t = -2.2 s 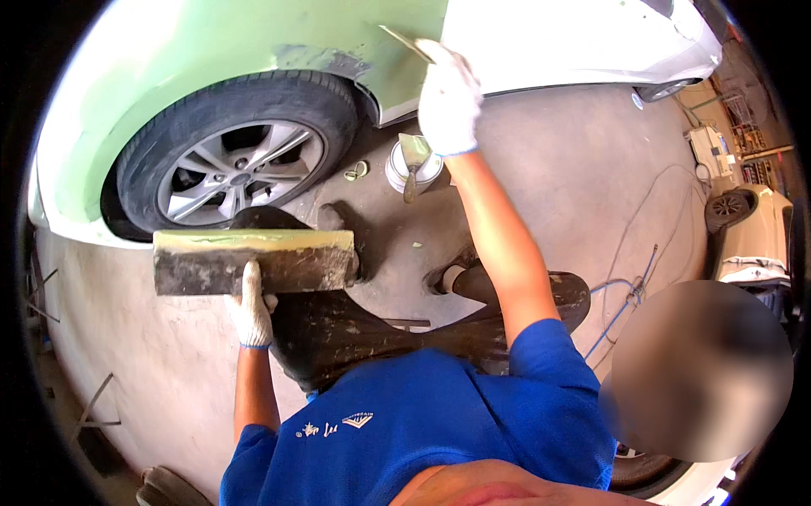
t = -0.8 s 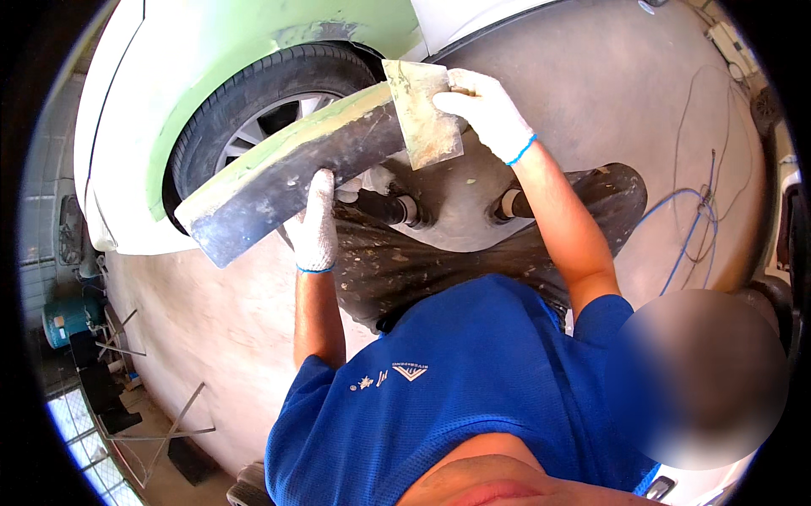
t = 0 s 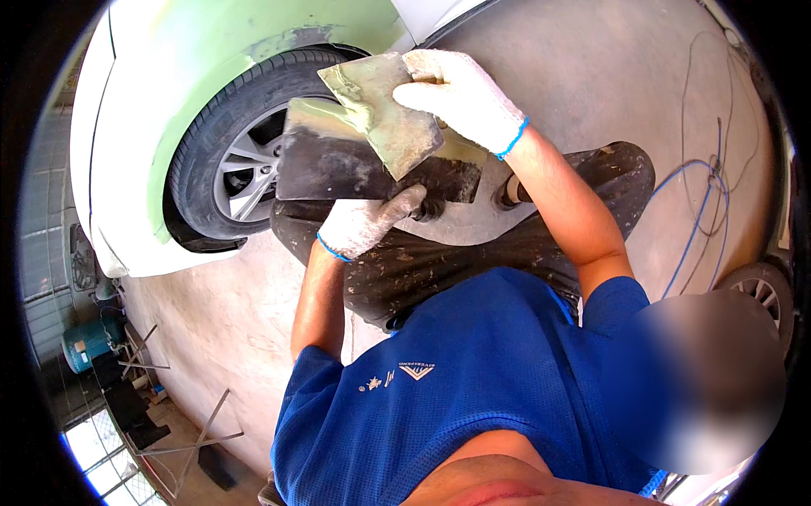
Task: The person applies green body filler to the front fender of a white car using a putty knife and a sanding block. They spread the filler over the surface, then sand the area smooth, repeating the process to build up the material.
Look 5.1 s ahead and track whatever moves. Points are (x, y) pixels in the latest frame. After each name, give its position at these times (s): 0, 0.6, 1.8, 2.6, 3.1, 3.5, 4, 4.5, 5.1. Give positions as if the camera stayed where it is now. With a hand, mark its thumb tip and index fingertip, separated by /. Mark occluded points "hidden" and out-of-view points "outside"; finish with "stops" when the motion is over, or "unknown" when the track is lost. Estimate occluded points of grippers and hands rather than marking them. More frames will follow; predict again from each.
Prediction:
small rectangular filler spreader: (383, 111) (524, 58) (533, 48) (445, 19) (431, 29) (416, 105) (456, 74) (535, 23) (521, 168)
long dark filler blade: (367, 158) (359, 122) (376, 115) stops
triangular putty knife with handle: (429, 87) (429, 87) (436, 81) (419, 64) (392, 70) (370, 64) (413, 87) (414, 123) (523, 38)
left hand: (419, 195)/(410, 166) (372, 141)/(367, 140) (443, 112)/(450, 127) (431, 120)/(425, 110) (411, 123)/(406, 112) (374, 97)/(349, 76) (420, 127)/(405, 86) (438, 148)/(436, 154) (515, 95)/(524, 95)
right hand: (400, 93)/(395, 77) (540, 52)/(530, 33) (545, 48)/(541, 37) (485, 33)/(449, 10) (477, 34)/(452, 16) (441, 67)/(423, 53) (477, 48)/(450, 24) (569, 19)/outside (548, 155)/(522, 126)

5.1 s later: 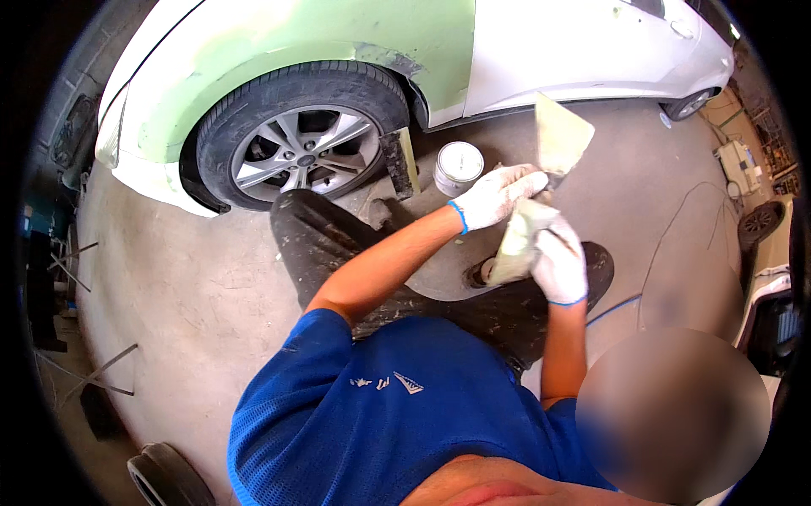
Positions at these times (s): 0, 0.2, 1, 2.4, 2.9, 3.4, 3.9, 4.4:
small rectangular filler spreader: (520, 240) (601, 254) (648, 142) (641, 134) (652, 22) outside outside outside
triangular putty knife with handle: (559, 145) (647, 172) (638, 88) (611, 74) (580, 107) (573, 146) (583, 149) (582, 150)
left hand: (535, 185)/(539, 188) (494, 263)/(487, 256) (565, 309)/(555, 313) (622, 109)/(621, 110) (599, 133)/(597, 132) (587, 166)/(586, 168) (595, 169)/(595, 170) (594, 171)/(593, 172)
right hand: (544, 237)/(532, 210) (621, 253)/(618, 225) (659, 133)/(645, 128) (643, 125)/(634, 119) (663, 31)/(655, 21) outside outside outside

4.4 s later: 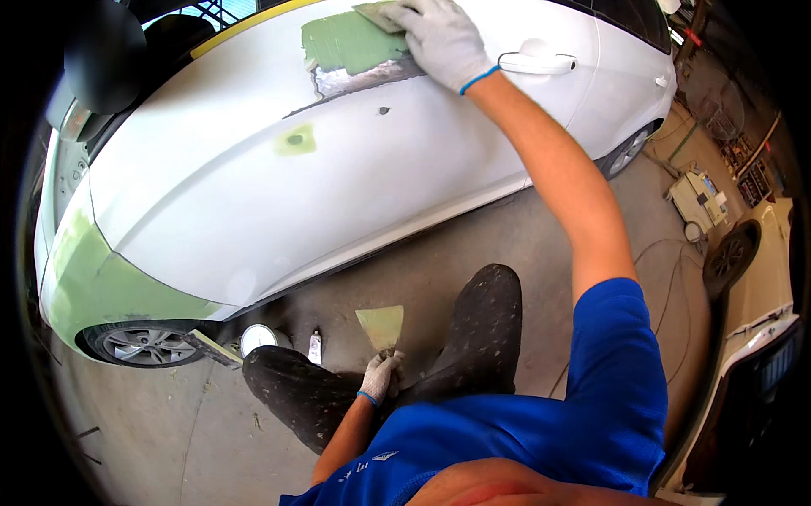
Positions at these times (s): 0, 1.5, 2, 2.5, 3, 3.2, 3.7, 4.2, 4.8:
small rectangular filler spreader: (383, 15) (388, 75) (348, 94) (418, 92) (397, 206) (371, 226) (391, 200) (363, 261) (361, 106)
triangular putty knife with handle: (381, 329) (395, 325) (391, 330) (382, 323) (341, 264) (326, 262) (345, 257) (347, 261) (368, 307)
left hand: (396, 356)/(400, 354) (408, 356)/(411, 354) (406, 358)/(408, 360) (397, 351)/(397, 350) (363, 313)/(355, 295) (350, 309)/(339, 290) (362, 302)/(357, 295) (353, 306)/(343, 272) (377, 335)/(366, 317)
right hand: (413, 36)/(389, 20) (405, 93)/(381, 75) (356, 113)/(334, 98) (431, 115)/(411, 93) (413, 214)/(403, 189) (391, 234)/(366, 221) (415, 217)/(399, 192) (378, 240)/(361, 218) (362, 123)/(332, 105)

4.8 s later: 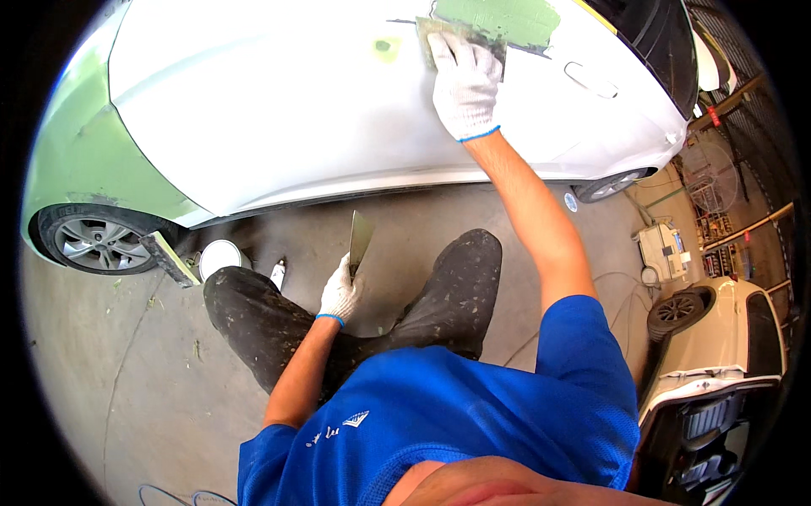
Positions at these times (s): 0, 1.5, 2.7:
small rectangular filler spreader: (456, 46) (345, 183) (169, 96)
triangular putty knife with handle: (359, 243) (267, 193) (90, 248)
left hand: (361, 274)/(353, 253) (288, 228)/(284, 230) (108, 232)/(120, 238)
right hand: (448, 60)/(432, 32) (354, 170)/(338, 156) (153, 113)/(151, 88)

